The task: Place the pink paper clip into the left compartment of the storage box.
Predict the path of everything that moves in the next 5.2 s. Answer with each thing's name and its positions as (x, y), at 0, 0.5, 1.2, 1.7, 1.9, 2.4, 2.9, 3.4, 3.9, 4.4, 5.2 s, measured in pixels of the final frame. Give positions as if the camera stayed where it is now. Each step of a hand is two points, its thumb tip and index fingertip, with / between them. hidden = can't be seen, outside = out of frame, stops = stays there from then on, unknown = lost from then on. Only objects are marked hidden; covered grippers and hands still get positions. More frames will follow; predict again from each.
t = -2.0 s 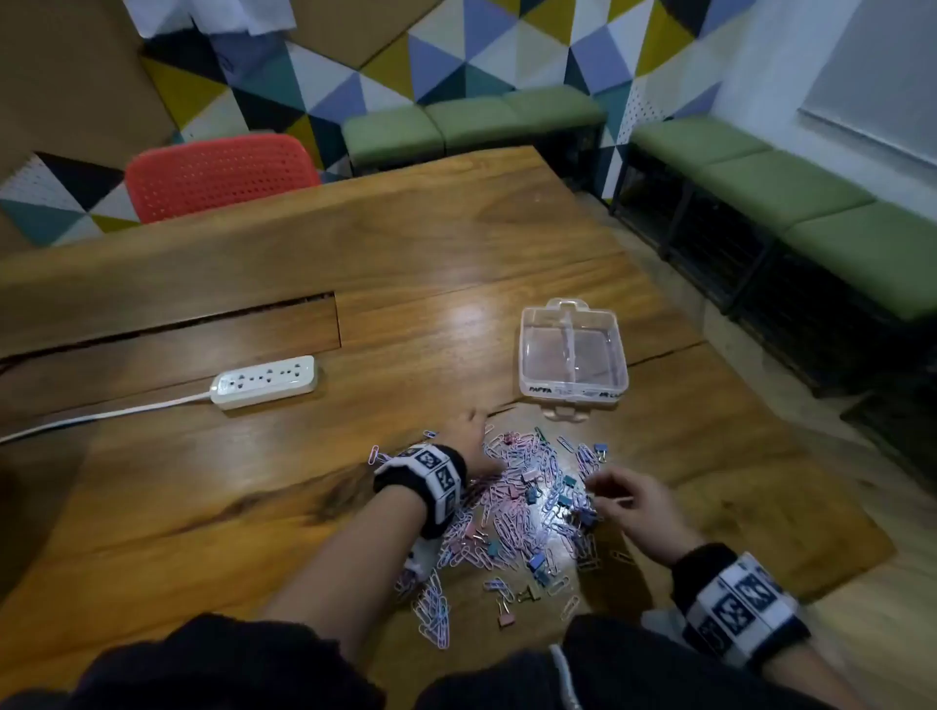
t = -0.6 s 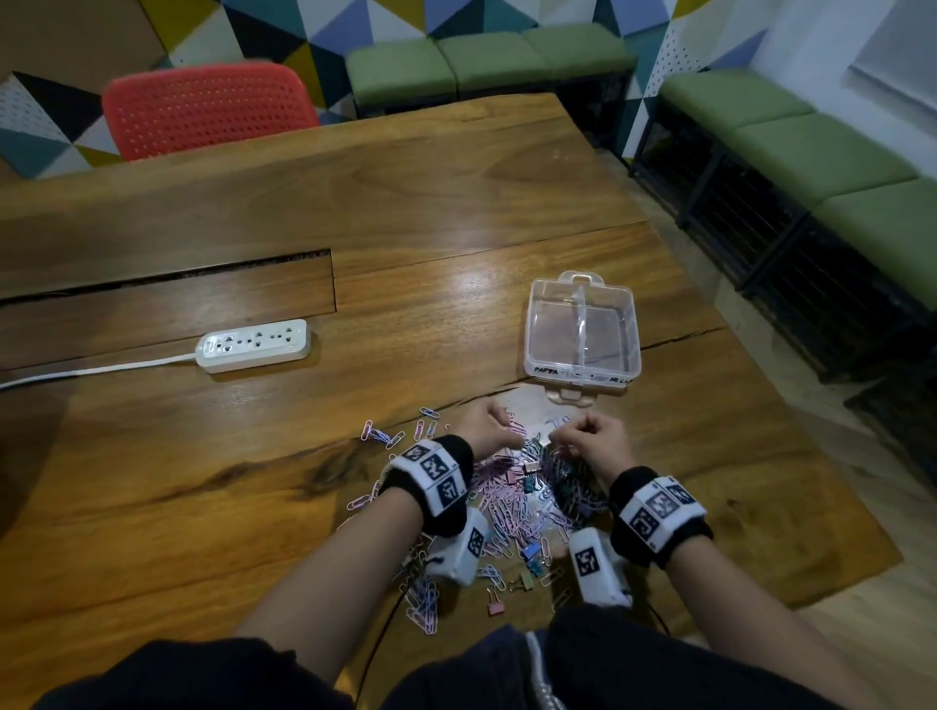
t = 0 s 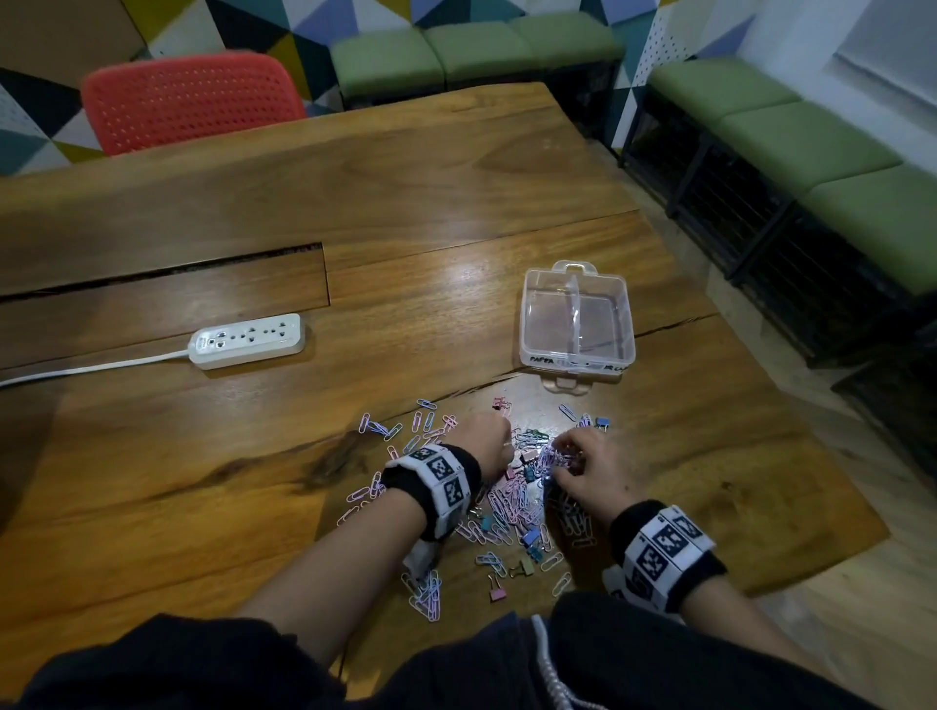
small bunch of mixed paper clips: hidden hidden (591, 448) (604, 491) (602, 497) hidden hidden hidden (594, 501) hidden hidden
left hand: (511, 439)/(502, 440) (497, 396)/(488, 416) (512, 451)/(507, 461) (521, 499)/(498, 472) (519, 479)/(498, 482) (503, 470)/(502, 464) (513, 523)/(497, 483) (509, 468)/(501, 491) (517, 456)/(514, 476) (598, 538)/(551, 478) (558, 480)/(547, 479)
right hand: (550, 463)/(550, 443) (543, 450)/(541, 446) (589, 436)/(591, 438) (597, 470)/(577, 465) (594, 453)/(588, 475) (537, 512)/(529, 492) (540, 484)/(548, 488) (557, 479)/(547, 481) (588, 476)/(583, 483) (588, 530)/(607, 520) (600, 512)/(609, 512)

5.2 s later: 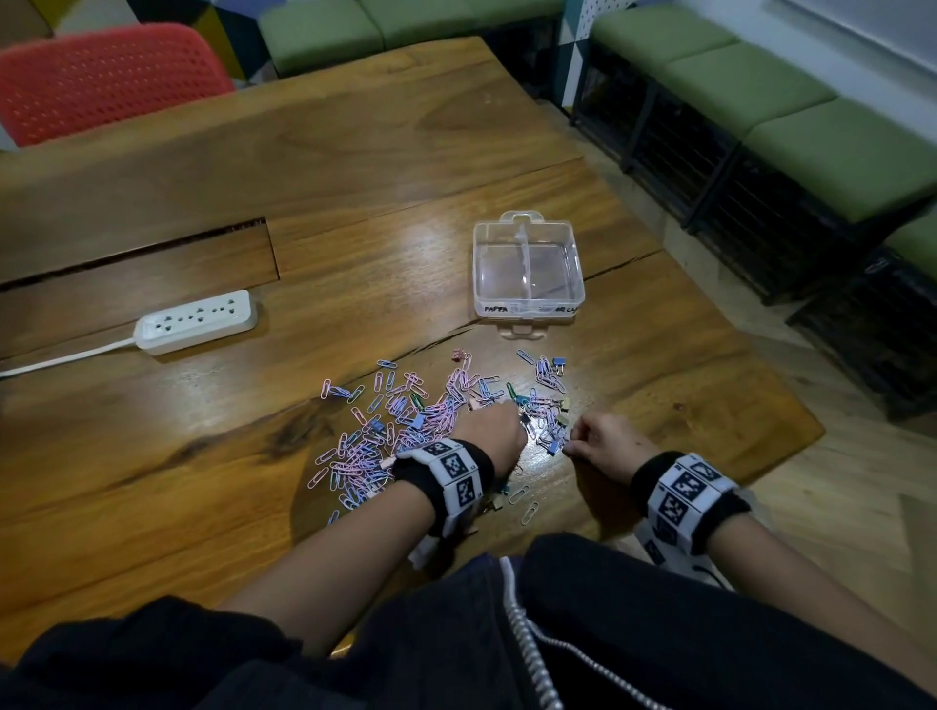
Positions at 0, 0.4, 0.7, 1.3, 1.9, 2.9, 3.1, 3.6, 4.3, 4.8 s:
left hand: (519, 419)/(510, 421) (509, 383)/(503, 410) (519, 388)/(507, 408) (512, 387)/(514, 408) (474, 377)/(494, 396) (515, 451)/(494, 441) (506, 448)/(489, 452) (505, 413)/(512, 429) (559, 473)/(517, 476) (526, 480)/(503, 477)
right hand: (561, 443)/(569, 442) (565, 426)/(580, 432) (575, 404)/(584, 412) (599, 421)/(601, 410) (591, 433)/(605, 452) (599, 453)/(607, 449) (604, 488)/(613, 458) (597, 452)/(600, 452) (614, 462)/(629, 476) (598, 474)/(610, 473)

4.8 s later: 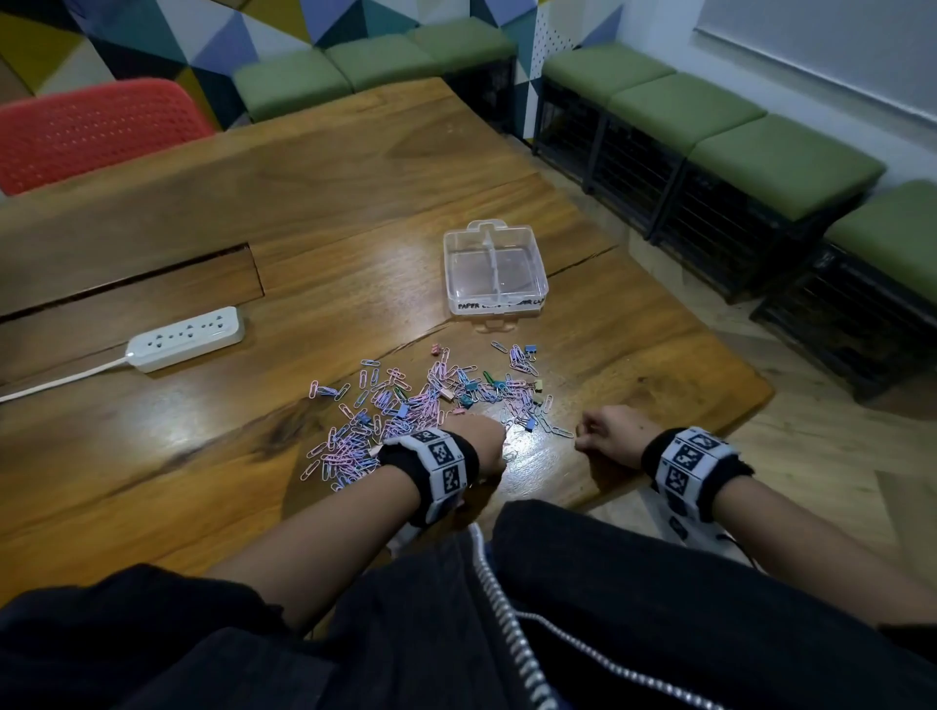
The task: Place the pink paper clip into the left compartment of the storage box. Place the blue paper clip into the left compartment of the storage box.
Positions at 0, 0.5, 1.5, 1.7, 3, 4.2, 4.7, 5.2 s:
bunch of pink and blue paper clips: hidden (465, 395) (463, 270) (458, 276) stops
small bunch of mixed paper clips: hidden hidden (511, 283) (481, 273) stops
blue binder clip: hidden hidden hidden (534, 411) (534, 411) (540, 404) (547, 395) hidden
left hand: (507, 455)/(486, 454) (473, 385)/(471, 385) (466, 210)/(479, 248) (460, 235)/(470, 254) (509, 385)/(509, 385) (505, 371)/(505, 383) (524, 401)/(512, 398) (485, 367)/(486, 364)
right hand: (574, 444)/(584, 441) (578, 410)/(566, 404) (517, 285)/(502, 277) (491, 251)/(481, 246) (539, 404)/(544, 384) (528, 421)/(544, 402) (540, 412)/(552, 393) (565, 389)/(568, 385)

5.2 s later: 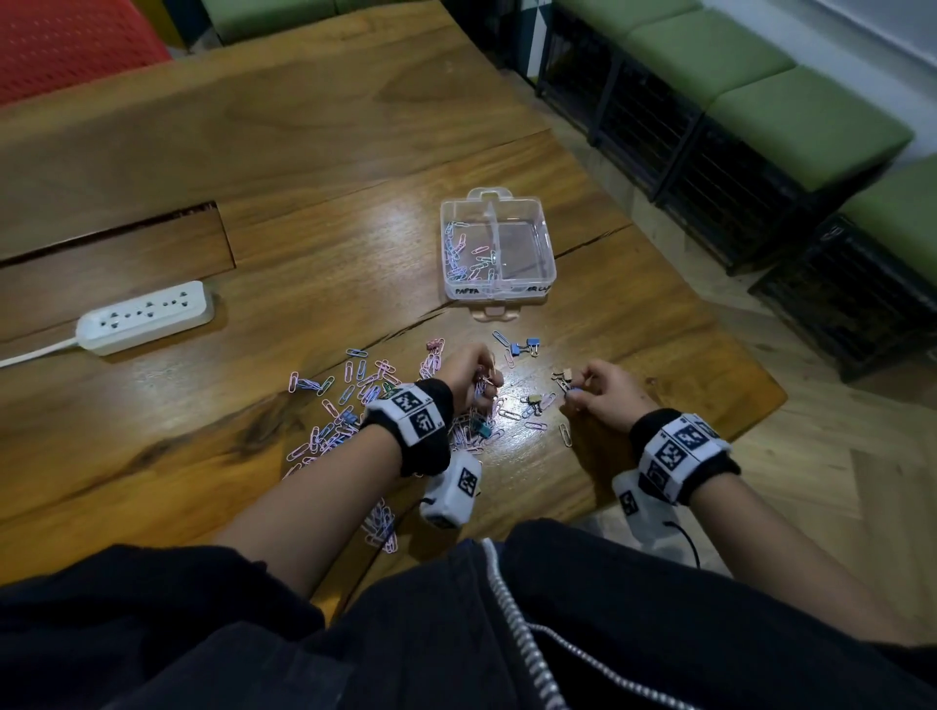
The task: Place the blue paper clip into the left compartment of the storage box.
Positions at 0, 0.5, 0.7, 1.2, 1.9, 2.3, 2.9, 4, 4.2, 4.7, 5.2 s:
handful of pastel paper clips: (482, 386) hidden hidden hidden hidden (492, 402) hidden hidden hidden (417, 358) (444, 370)
small bunch of pastel paper clips: hidden hidden hidden (579, 372) (571, 387) (566, 395) hidden hidden hidden hidden hidden
left hand: (484, 365)/(486, 365) (548, 393)/(532, 392) (539, 406)/(529, 390) (547, 418)/(531, 391) (514, 356)/(511, 369) (513, 366)/(501, 382) (489, 385)/(474, 398) (481, 379)/(448, 365) (473, 377)/(452, 387) (422, 347)/(425, 345) (460, 345)/(446, 346)
right hand: (569, 392)/(574, 389) (557, 385)/(570, 381) (556, 390)/(564, 391) (579, 377)/(570, 372) (563, 423)/(565, 424) (570, 391)/(558, 383) (541, 410)/(551, 409) (509, 337)/(515, 337) (515, 348)/(519, 338) (507, 355)/(513, 356) (501, 389)/(509, 387)

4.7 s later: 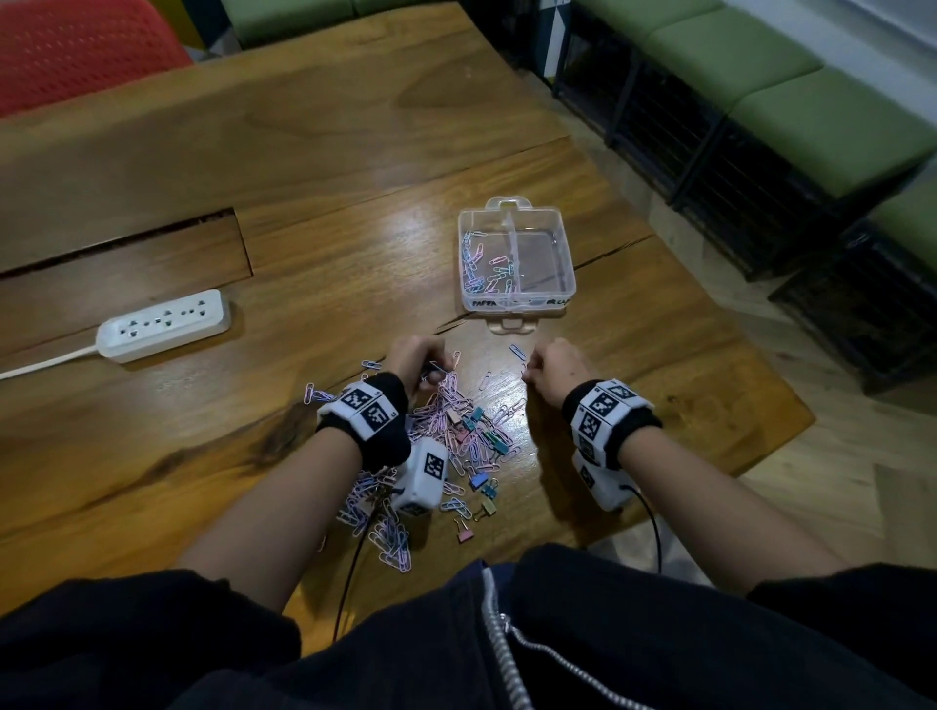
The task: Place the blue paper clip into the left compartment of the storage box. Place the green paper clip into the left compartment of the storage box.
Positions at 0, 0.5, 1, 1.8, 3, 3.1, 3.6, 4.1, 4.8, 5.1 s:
handful of pastel paper clips: (433, 372) (460, 384) (458, 379) (456, 370) (482, 271) stops
small bunch of pastel paper clips: hidden hidden (553, 392) hidden (494, 276) (494, 276) hidden hidden hidden hidden
handful of pink and blue paper clips: hidden hidden hidden hidden hidden hidden hidden (442, 406) (478, 432) (465, 429)
few pink paper clips: hidden hidden hidden hidden hidden hidden hidden hidden (517, 416) (537, 426)
left hand: (438, 361)/(443, 361) (477, 359)/(463, 362) (506, 382)/(482, 359) (475, 350)/(470, 357) (441, 391)/(480, 348) (440, 407)/(477, 358) (449, 417)/(459, 406) (440, 407)/(454, 410) (486, 461)/(498, 421) (487, 447)/(483, 433)
right hand: (525, 369)/(530, 371) (518, 405)/(526, 402) (543, 376)/(531, 374) (519, 418)/(512, 408) (514, 356)/(493, 338) (517, 385)/(494, 359) (491, 445)/(482, 403) (500, 438)/(497, 428) (514, 425)/(503, 419) (528, 402)/(521, 407)

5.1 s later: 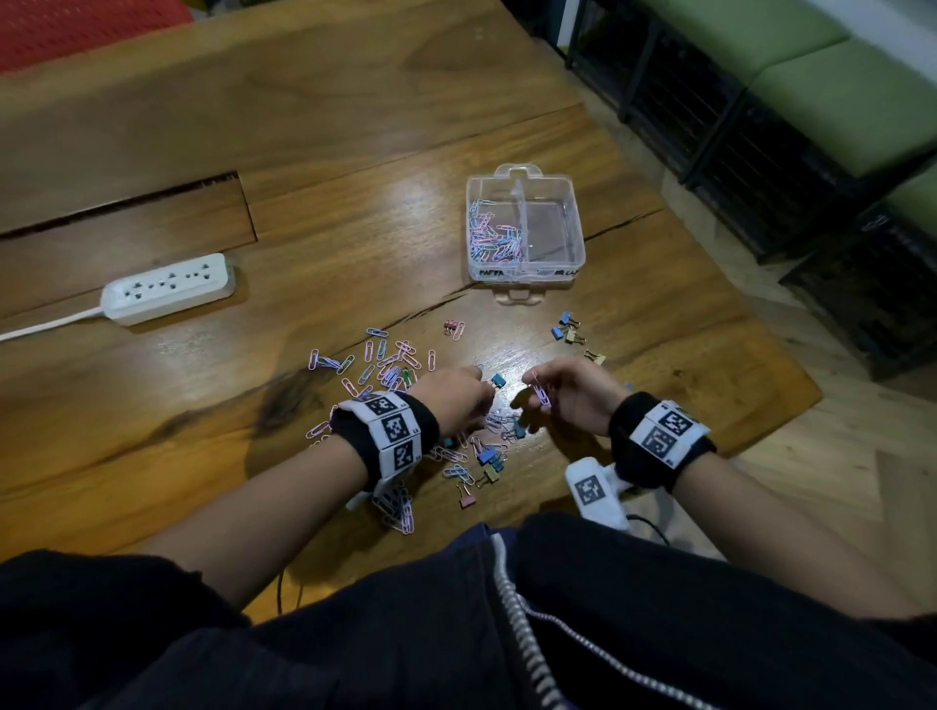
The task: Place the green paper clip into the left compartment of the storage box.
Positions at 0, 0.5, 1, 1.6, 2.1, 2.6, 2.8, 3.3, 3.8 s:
handful of pink and blue paper clips: (470, 396) (444, 387) (458, 388) hidden hidden hidden hidden hidden (458, 373)
few pink paper clips: (542, 395) hidden hidden (553, 362) (551, 370) hidden hidden hidden hidden
teal binder clip: (498, 381) (498, 381) (498, 381) (498, 381) (498, 381) (504, 379) (506, 366) (524, 352) (524, 352)
left hand: (491, 415)/(487, 402) (457, 372)/(449, 370) (480, 352)/(470, 364) (480, 389)/(476, 391) (481, 391)/(475, 391) (487, 386)/(482, 366) (501, 378)/(469, 357) (497, 407)/(468, 395) (473, 348)/(469, 361)
right hand: (533, 372)/(526, 376) (500, 414)/(512, 403) (518, 418)/(509, 405) (536, 365)/(527, 355) (535, 377)/(530, 373) (508, 369)/(523, 371) (504, 361)/(516, 358) (543, 437)/(550, 410) (519, 401)/(523, 412)

